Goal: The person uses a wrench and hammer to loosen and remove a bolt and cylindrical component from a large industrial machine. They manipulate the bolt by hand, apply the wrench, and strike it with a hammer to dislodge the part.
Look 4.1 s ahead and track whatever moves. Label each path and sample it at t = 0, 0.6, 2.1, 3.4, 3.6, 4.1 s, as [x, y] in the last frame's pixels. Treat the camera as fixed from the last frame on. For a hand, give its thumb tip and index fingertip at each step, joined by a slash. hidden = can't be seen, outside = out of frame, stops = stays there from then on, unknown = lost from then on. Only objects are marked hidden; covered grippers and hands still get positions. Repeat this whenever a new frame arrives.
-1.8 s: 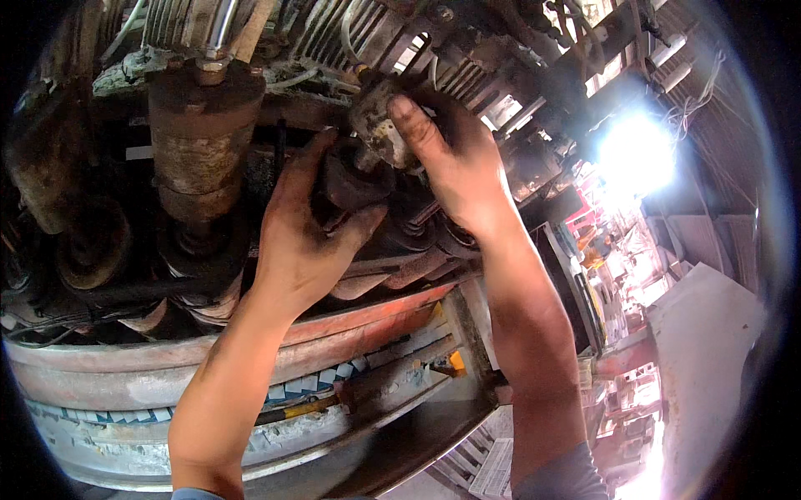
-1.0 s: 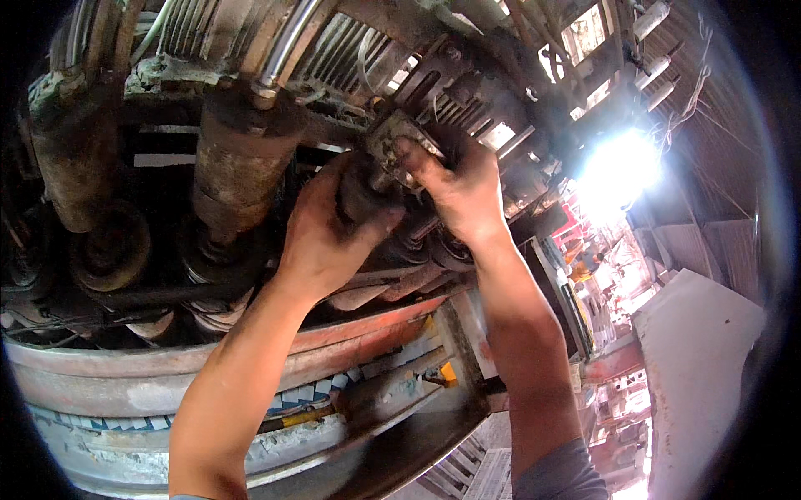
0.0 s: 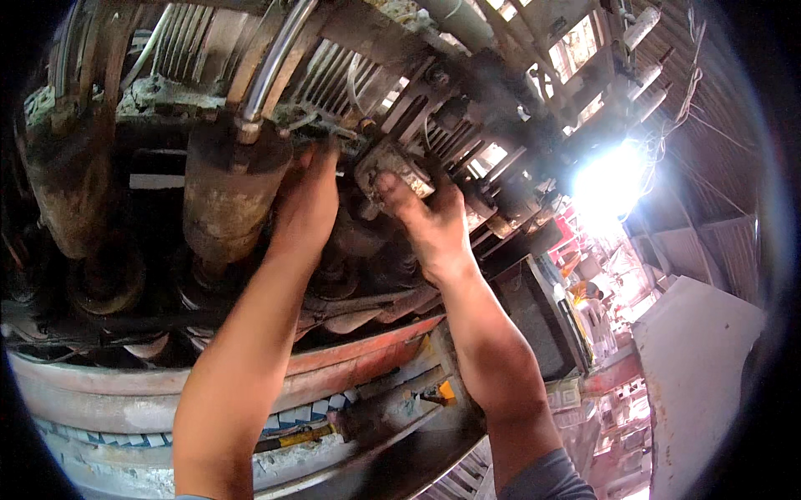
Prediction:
grimy metal cylinder assembly: [388, 181] [384, 178] [387, 166] [393, 168] [393, 168] [402, 170]
left hand: [339, 145]/[325, 144] [377, 117]/[384, 122] [352, 115]/[350, 135] [394, 239]/[352, 157] [388, 234]/[349, 161] [392, 240]/[361, 169]
right hand: [386, 187]/[399, 155] [380, 183]/[389, 157] [383, 189]/[437, 138] [388, 197]/[428, 163] [390, 198]/[432, 167] [399, 184]/[439, 155]

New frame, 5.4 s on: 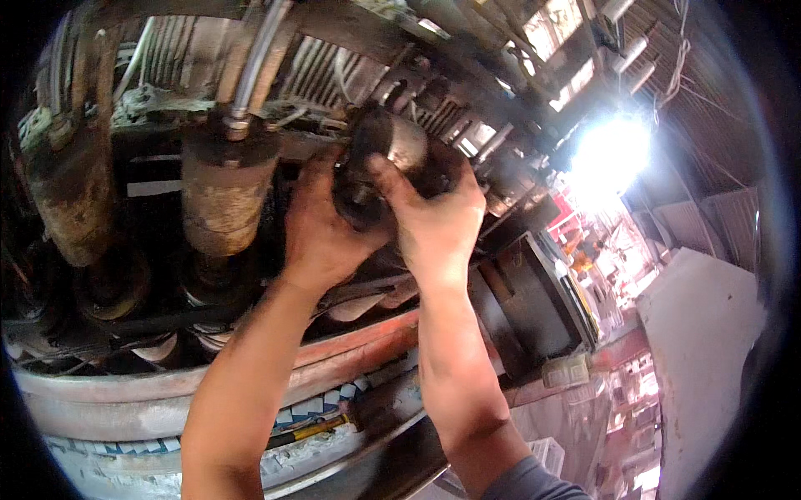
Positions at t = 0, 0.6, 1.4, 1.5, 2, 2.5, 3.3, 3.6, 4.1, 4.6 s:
grimy metal cylinder assembly: [386, 152] [408, 166] [408, 173] [407, 175] [401, 166] [398, 158] hidden hidden hidden hidden
left hand: [387, 226]/[345, 162] [408, 225]/[362, 146] [413, 227]/[358, 146] [413, 227]/[356, 148] [401, 212]/[356, 147] [385, 205]/[343, 140] [316, 418]/[299, 372] outside outside outside
right hand: [383, 165]/[425, 146] [418, 172]/[443, 152] [411, 187]/[452, 163] [407, 187]/[450, 163] [386, 187]/[448, 162] [359, 214]/[434, 170] [454, 487]/[469, 463] outside unknown

